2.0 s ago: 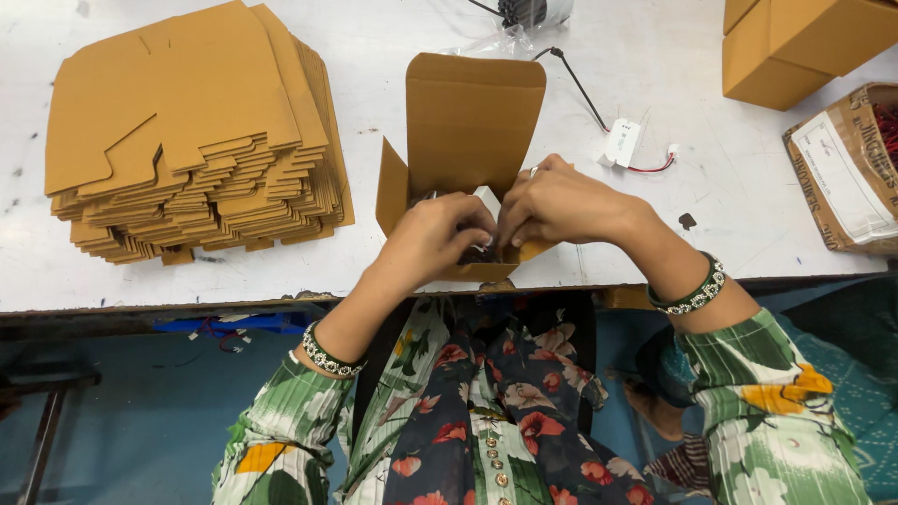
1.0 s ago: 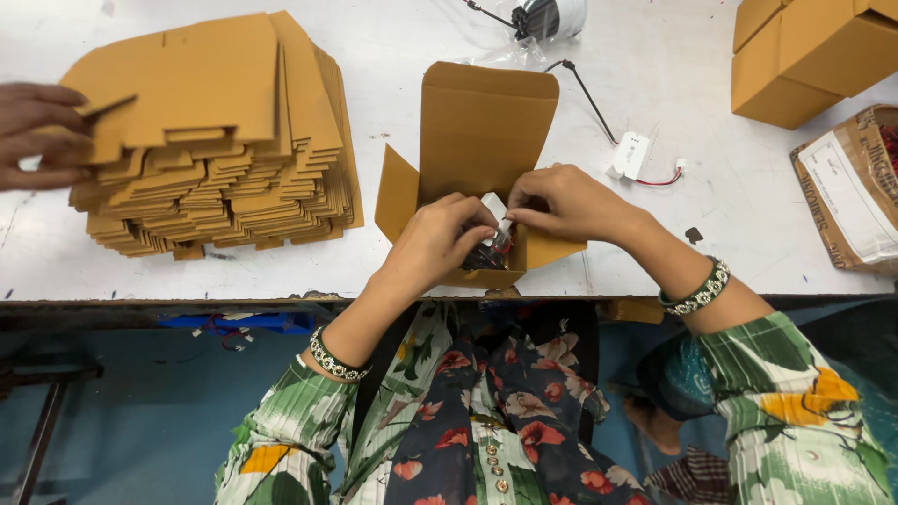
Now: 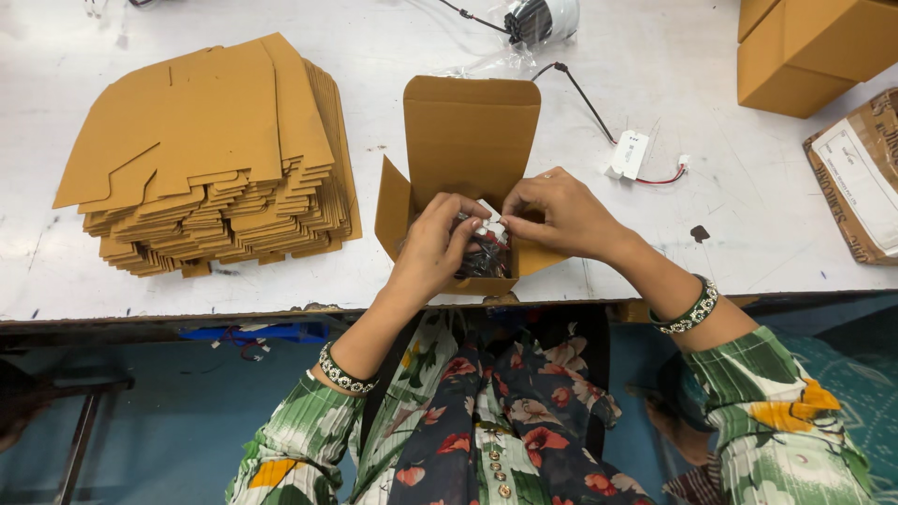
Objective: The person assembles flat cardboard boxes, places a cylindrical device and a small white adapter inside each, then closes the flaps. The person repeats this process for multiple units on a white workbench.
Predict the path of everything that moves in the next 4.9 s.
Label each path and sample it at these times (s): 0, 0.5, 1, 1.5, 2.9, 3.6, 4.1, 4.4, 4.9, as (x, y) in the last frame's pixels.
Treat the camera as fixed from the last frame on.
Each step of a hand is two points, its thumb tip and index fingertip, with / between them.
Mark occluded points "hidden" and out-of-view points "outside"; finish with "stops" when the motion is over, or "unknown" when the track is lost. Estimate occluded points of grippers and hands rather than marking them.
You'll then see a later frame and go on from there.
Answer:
brown cardboard box: (466, 217) (466, 217) (466, 217) (466, 217) (461, 227) (471, 234) (463, 234) stops
bagged cylindrical lamp with white adapter: (483, 244) (483, 244) (487, 248) (487, 246) (464, 266) hidden hidden hidden hidden
left hand: (476, 222)/(484, 218) (484, 230)/(471, 208) (485, 225)/(465, 209) (493, 250)/(490, 243) (447, 221)/(429, 183) (422, 221)/(440, 214) (451, 293)/(445, 235) (453, 284)/(446, 236) (449, 276)/(452, 252)
right hand: (506, 223)/(512, 219) (505, 227)/(510, 221) (498, 234)/(507, 226) (578, 199)/(572, 188) (483, 223)/(490, 178) (514, 201)/(500, 204) (488, 291)/(480, 223) (485, 277)/(486, 226) (491, 262)/(487, 241)

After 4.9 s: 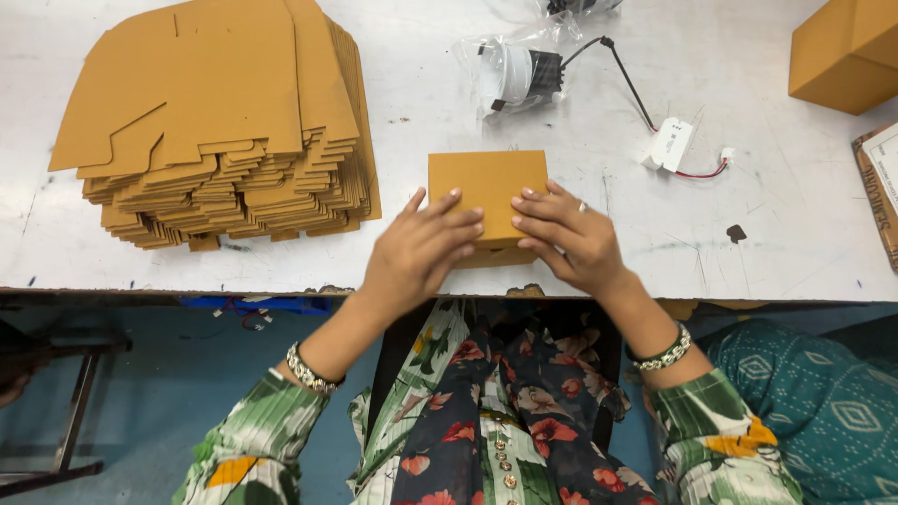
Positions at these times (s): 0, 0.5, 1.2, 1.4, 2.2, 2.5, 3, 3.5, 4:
brown cardboard box: (487, 208) (485, 201) (478, 212) (483, 212) (508, 201) (548, 179) (823, 69) outside outside
left hand: (471, 255)/(476, 229) (470, 271)/(480, 247) (519, 156)/(485, 54) (534, 173)/(521, 88) (498, 174)/(484, 100) (410, 184)/(391, 159) (492, 249)/(479, 214) (463, 289)/(454, 263) (491, 250)/(480, 226)
right hand: (517, 242)/(514, 220) (509, 255)/(515, 232) (512, 244)/(515, 220) (511, 243)/(516, 219) (506, 256)/(518, 176) (528, 244)/(562, 178) (772, 104)/(875, 77) outside (612, 57)/(627, 25)

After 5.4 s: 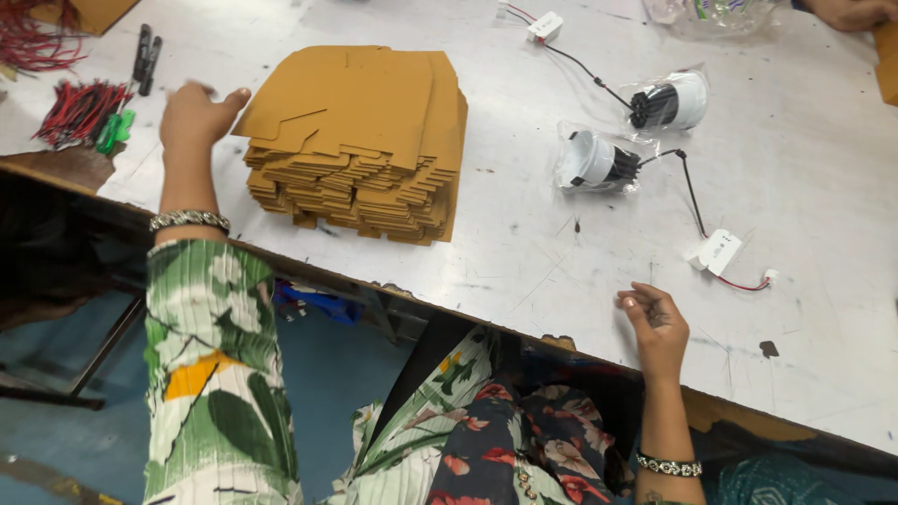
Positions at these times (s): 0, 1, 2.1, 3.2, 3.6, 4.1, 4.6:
brown cardboard box blank: (344, 101) (462, 88) (538, 285) (542, 275) (549, 254) (623, 307) (620, 267)
left hand: (253, 93)/(219, 91) (387, 117)/(389, 122) (487, 293)/(478, 262) (518, 256)/(505, 218) (539, 223)/(523, 166) (522, 280)/(495, 257) (514, 285)/(492, 253)
right hand: (627, 301)/(631, 286) (632, 296)/(638, 287) (607, 322)/(616, 310) (632, 304)/(635, 308) (624, 309)/(633, 303) (649, 319)/(775, 262) (663, 277)/(674, 263)

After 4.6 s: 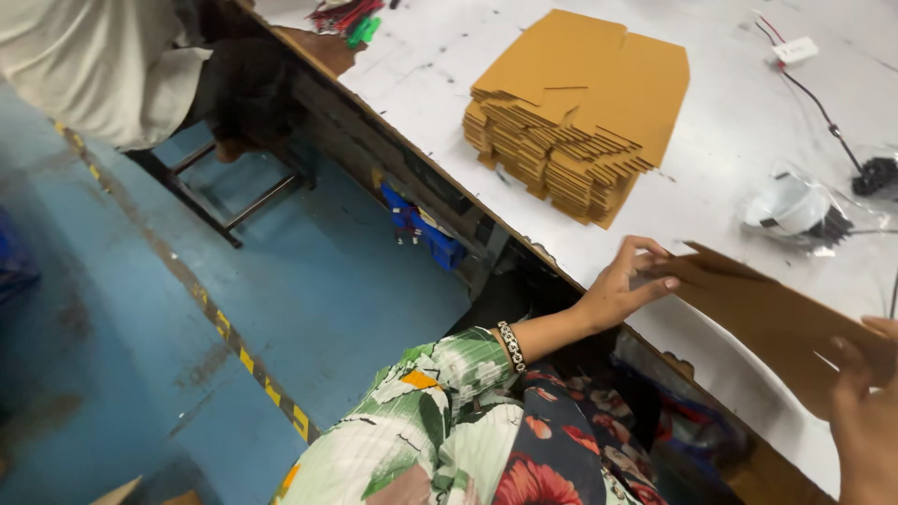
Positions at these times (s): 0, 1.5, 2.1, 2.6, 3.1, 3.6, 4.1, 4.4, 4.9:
brown cardboard box blank: (779, 323) (735, 333) (738, 301) (727, 299) (707, 323) (686, 320) (671, 312) (684, 317) (700, 324)
left hand: (673, 287)/(657, 251) (675, 317)/(687, 294) (670, 265)/(706, 209) (762, 236)/(793, 168) (739, 294)/(741, 290) (664, 262)/(715, 262) (667, 321)/(680, 319) (685, 325)/(687, 323) (648, 279)/(649, 246)
right hand: (839, 347)/(861, 339) (672, 370)/(760, 297) (717, 369)/(869, 319) (700, 363)/(799, 298) (693, 349)/(810, 290) (682, 359)/(785, 303) (677, 349)/(768, 290) (691, 350)/(781, 279) (740, 362)/(806, 289)

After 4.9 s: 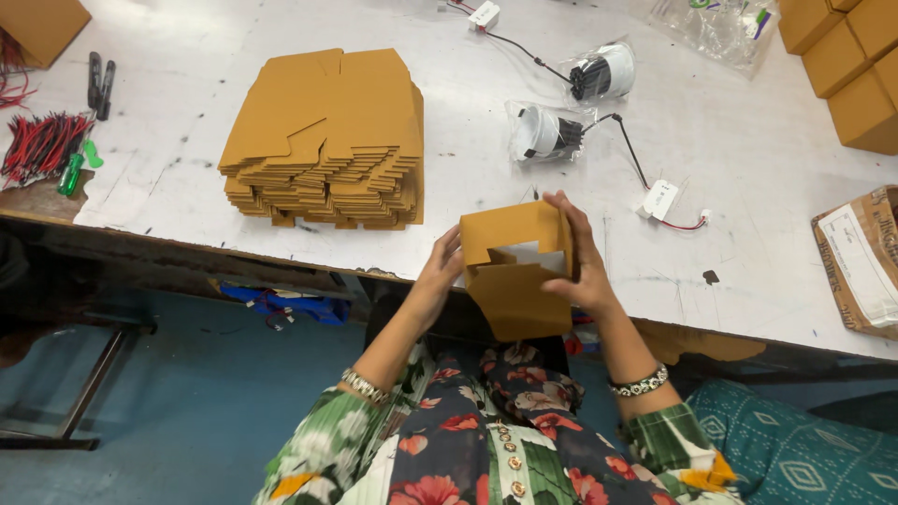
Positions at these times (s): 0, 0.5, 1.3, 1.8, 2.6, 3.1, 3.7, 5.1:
brown cardboard box blank: (515, 267) (519, 263) (526, 273) (526, 262) (525, 257) (532, 259) (538, 249) (510, 207)
left hand: (465, 251)/(458, 222) (503, 264)/(474, 215) (530, 282)/(532, 252) (526, 270)/(521, 230) (521, 283)/(504, 221) (507, 266)/(513, 199) (474, 207)/(466, 192) (405, 218)/(419, 212)
right hand: (545, 284)/(555, 204) (530, 247)/(537, 204) (535, 265)/(551, 220) (537, 284)/(551, 247) (525, 290)/(556, 243) (594, 283)/(583, 260) (588, 253)/(589, 233) (584, 218)/(597, 197)

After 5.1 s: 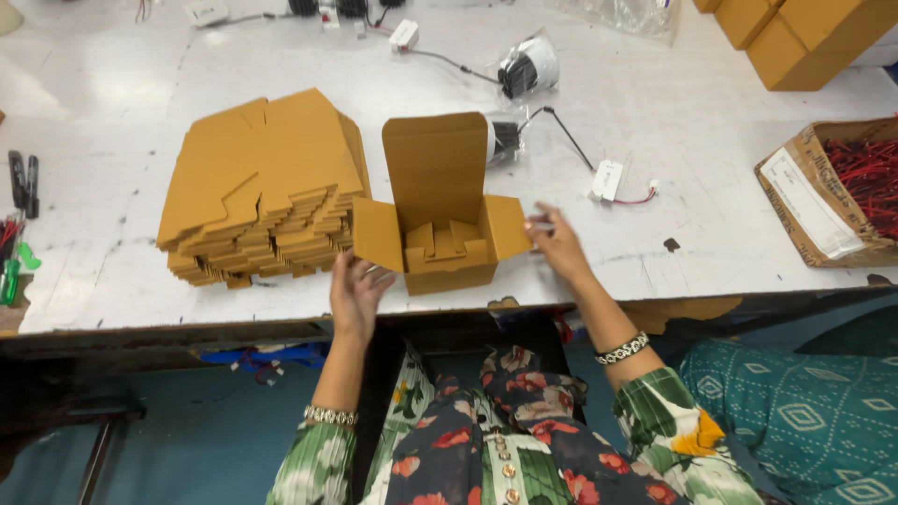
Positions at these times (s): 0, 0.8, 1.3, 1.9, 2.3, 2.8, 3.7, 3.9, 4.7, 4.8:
bagged cylindrical lamp with white adapter: (498, 140) hidden hidden hidden hidden (658, 279) (456, 355) (460, 348) (463, 352) (469, 349)
left hand: (350, 261)/(365, 251) (420, 297)/(411, 292) (412, 290)/(404, 289) (505, 399)/(505, 342) (549, 404)/(553, 372) (448, 372)/(452, 368) (428, 347)/(414, 316) (421, 344)/(414, 320) (434, 362)/(445, 325) (436, 368)/(448, 321)
right hand: (529, 223)/(537, 200) (495, 174)/(490, 138) (530, 238)/(539, 201) (552, 316)/(566, 273) (560, 331)/(577, 286) (554, 344)/(574, 296) (456, 386)/(466, 319) (462, 387)/(469, 320) (462, 400)/(458, 325) (465, 399)/(461, 324)

